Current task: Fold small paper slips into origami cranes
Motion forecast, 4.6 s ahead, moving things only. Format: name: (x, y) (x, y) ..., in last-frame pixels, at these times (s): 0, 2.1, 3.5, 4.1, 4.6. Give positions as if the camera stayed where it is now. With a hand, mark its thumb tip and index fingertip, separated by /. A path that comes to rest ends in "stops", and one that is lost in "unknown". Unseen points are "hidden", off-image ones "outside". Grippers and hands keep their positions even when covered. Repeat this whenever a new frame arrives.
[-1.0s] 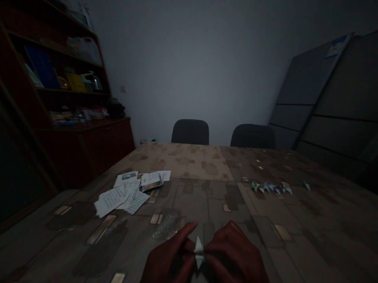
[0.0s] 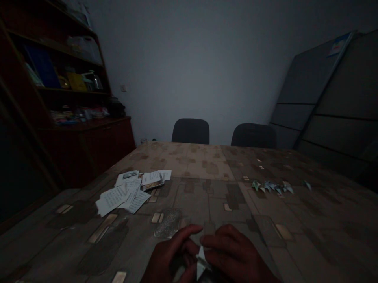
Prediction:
small folded origami paper: (201, 262) (202, 253) (201, 241) (199, 238) (200, 245)
right hand: (212, 263)/(205, 259) (207, 260)/(201, 260) (202, 247)/(200, 254) (203, 245)/(204, 258) (209, 242)/(205, 239)

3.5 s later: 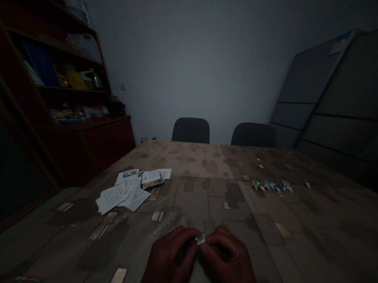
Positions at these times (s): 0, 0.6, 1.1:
left hand: (192, 244)/(202, 239) (194, 244)/(201, 222) (189, 244)/(199, 220)
right hand: (201, 245)/(199, 252) (203, 243)/(204, 255) (208, 240)/(204, 237)

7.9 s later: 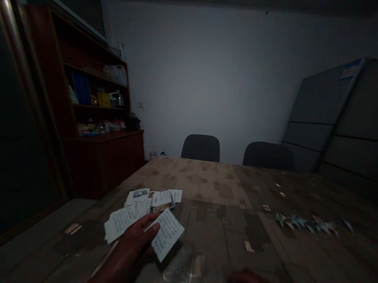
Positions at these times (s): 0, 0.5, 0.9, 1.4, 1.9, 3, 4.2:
square white paper slip with printed text: (165, 233) outside outside (218, 279) outside outside outside
left hand: (165, 220)/(165, 218) (222, 270)/(218, 273) unknown

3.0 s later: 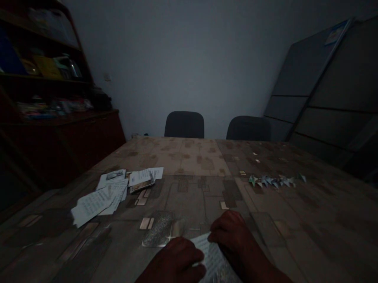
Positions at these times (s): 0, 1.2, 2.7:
square white paper slip with printed text: (209, 256) (205, 252) (199, 236)
left hand: (205, 270)/(205, 265) (204, 263)/(204, 262) (184, 249)/(186, 256)
right hand: (212, 232)/(210, 242) (214, 273)/(209, 253) (206, 236)/(209, 241)

